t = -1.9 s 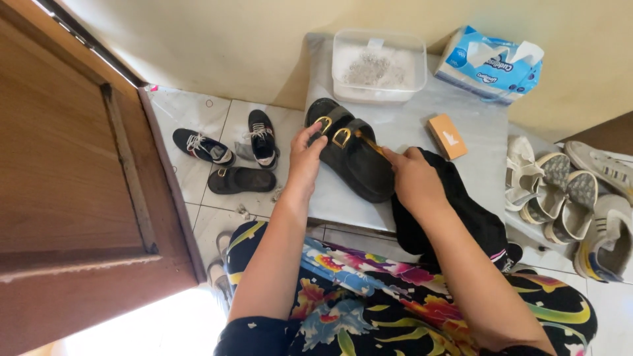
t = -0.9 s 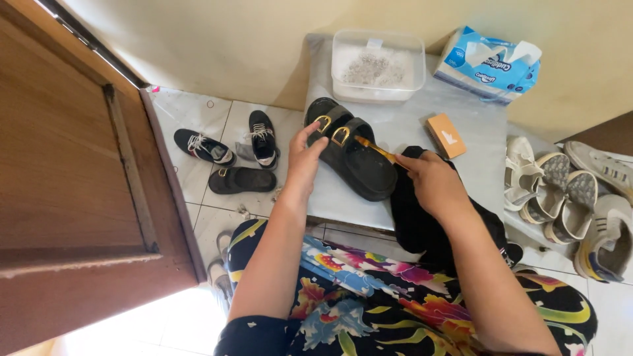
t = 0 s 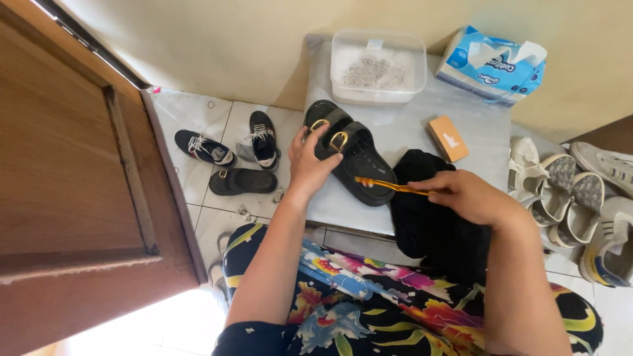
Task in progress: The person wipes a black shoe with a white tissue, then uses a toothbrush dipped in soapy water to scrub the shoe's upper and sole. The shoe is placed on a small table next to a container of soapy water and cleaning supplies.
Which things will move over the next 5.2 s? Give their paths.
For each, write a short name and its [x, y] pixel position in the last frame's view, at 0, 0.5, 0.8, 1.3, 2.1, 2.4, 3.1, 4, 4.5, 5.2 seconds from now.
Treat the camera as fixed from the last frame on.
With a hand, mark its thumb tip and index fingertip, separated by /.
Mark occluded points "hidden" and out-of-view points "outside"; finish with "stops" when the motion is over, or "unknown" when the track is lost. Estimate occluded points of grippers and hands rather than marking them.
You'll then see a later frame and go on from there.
orange toothbrush: [394, 187] [391, 195] [399, 199] [420, 197] [422, 193] [394, 182] [385, 150] [380, 149] [369, 141] [367, 165]
left hand: [341, 157]/[327, 127] [342, 158]/[327, 128] [342, 159]/[327, 128] [344, 159]/[329, 128] [343, 158]/[327, 127] [344, 156]/[327, 127] [343, 156]/[328, 125] [346, 153]/[328, 123] [344, 155]/[328, 124] [283, 125]/[277, 116]
right hand: [431, 196]/[409, 186] [425, 213]/[405, 199] [432, 221]/[414, 204] [456, 218]/[438, 204] [459, 215]/[442, 199] [425, 198]/[408, 184] [407, 159]/[394, 152] [405, 175]/[387, 154] [386, 163]/[370, 143] [376, 173]/[362, 160]

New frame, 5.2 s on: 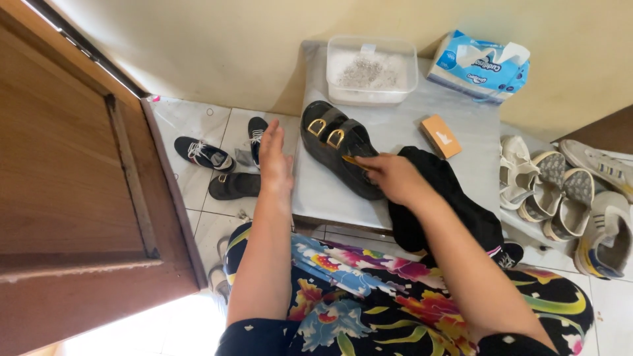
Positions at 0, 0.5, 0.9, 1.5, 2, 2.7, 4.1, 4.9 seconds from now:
orange toothbrush: [362, 165] [373, 171] [387, 176] [387, 173] [371, 179] [360, 145] [367, 171] [403, 175]
left hand: [280, 128]/[274, 119] [280, 130]/[277, 122] [289, 135]/[285, 126] [292, 156]/[288, 146] [300, 190]/[296, 175] [315, 188]/[311, 174] [330, 191]/[327, 177] [339, 197]/[329, 174]
right hand: [371, 173]/[357, 160] [395, 189]/[381, 175] [406, 197]/[395, 181] [404, 197]/[395, 179] [390, 195]/[378, 180] [379, 161]/[364, 150] [378, 183]/[366, 168] [427, 193]/[415, 178]

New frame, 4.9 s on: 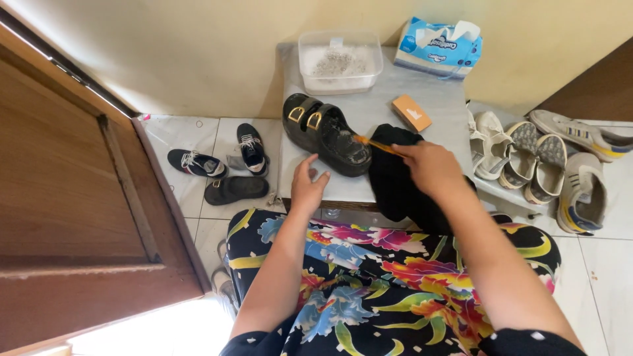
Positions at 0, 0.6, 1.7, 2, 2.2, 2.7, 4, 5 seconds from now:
black sandal with gold buckles: [326, 134] [323, 130] [298, 142] [298, 142] [298, 142] [294, 151] [302, 146] [306, 152]
orange toothbrush: [385, 147] [362, 163] [346, 168] [355, 83] [347, 67] [341, 76] [374, 91] [340, 162]
left hand: [327, 174]/[316, 155] [325, 146]/[298, 125] [277, 150]/[271, 139] [289, 144]/[291, 145] [310, 155]/[306, 143] [333, 159]/[310, 145] [292, 130]/[304, 125] [299, 132]/[299, 143]
right hand: [408, 160]/[396, 149] [385, 181]/[369, 166] [376, 175]/[359, 170] [379, 89]/[363, 79] [376, 75]/[350, 65] [351, 75]/[341, 74] [393, 111]/[389, 94] [369, 189]/[351, 170]

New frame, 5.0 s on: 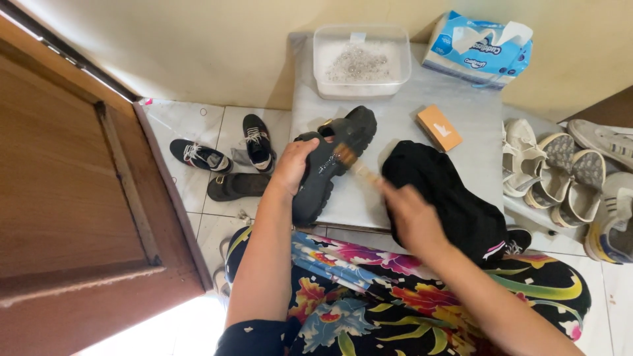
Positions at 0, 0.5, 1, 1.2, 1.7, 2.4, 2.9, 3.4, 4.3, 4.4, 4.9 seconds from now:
orange toothbrush: [367, 174] [390, 156] [357, 176] [376, 154] [385, 149] [385, 148] [373, 164] [378, 152] [356, 175] [354, 178] [365, 167]
left hand: [325, 139]/[323, 151] [327, 137]/[329, 150] [330, 135]/[334, 146] [323, 140]/[325, 148] [329, 138]/[330, 146] [322, 140]/[323, 149] [321, 139]/[321, 147] [317, 136]/[319, 144] [311, 132]/[302, 143] stops
right hand: [397, 206]/[378, 185] [413, 189]/[402, 166] [383, 207]/[370, 189] [396, 190]/[387, 166] [403, 180]/[395, 157] [399, 180]/[391, 155] [391, 196]/[380, 174] [395, 191]/[388, 168] [371, 213]/[362, 191] [369, 214]/[362, 192] [379, 197]/[371, 177]

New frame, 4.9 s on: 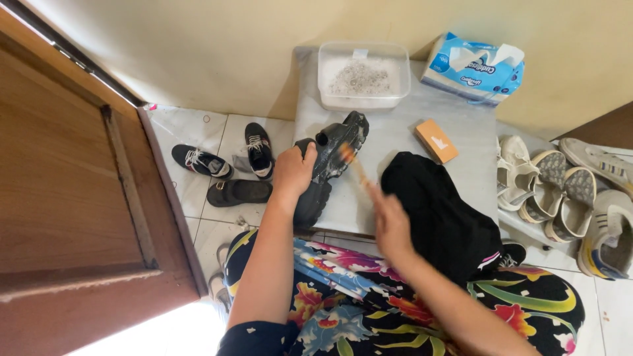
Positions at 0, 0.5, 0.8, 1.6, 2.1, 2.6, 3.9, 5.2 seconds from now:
orange toothbrush: [364, 178] [383, 142] [353, 183] [346, 200] [374, 161] [378, 153] [366, 162] [349, 178]
left hand: [314, 143]/[305, 154] [315, 143]/[305, 153] [316, 144]/[305, 153] [305, 134]/[315, 150] [303, 136]/[315, 153] [303, 136]/[318, 156] [311, 138]/[329, 139] [293, 141]/[302, 154]
right hand: [377, 208]/[370, 188] [399, 176]/[392, 152] [376, 214]/[363, 205] [376, 229]/[358, 214] [393, 192]/[383, 171] [394, 188]/[385, 165] [383, 195]/[372, 175] [375, 204]/[357, 187]

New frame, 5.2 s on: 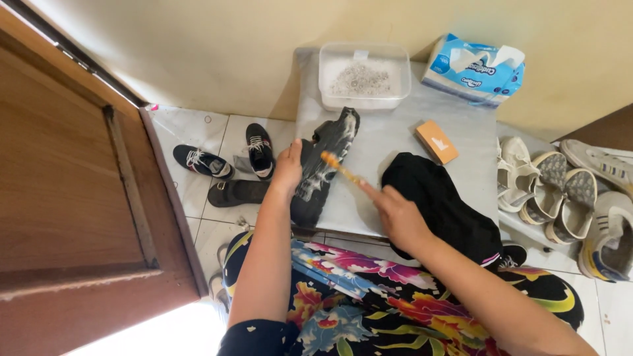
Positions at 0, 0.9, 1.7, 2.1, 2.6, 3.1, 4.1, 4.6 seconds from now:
orange toothbrush: [354, 179] [355, 184] [381, 148] [384, 141] [381, 145] [359, 160] [349, 188] [361, 173]
right hand: [380, 205]/[362, 188] [383, 212]/[365, 192] [389, 180]/[387, 157] [393, 173]/[389, 150] [388, 178]/[385, 153] [382, 196]/[367, 176] [377, 217]/[355, 198] [390, 198]/[372, 181]

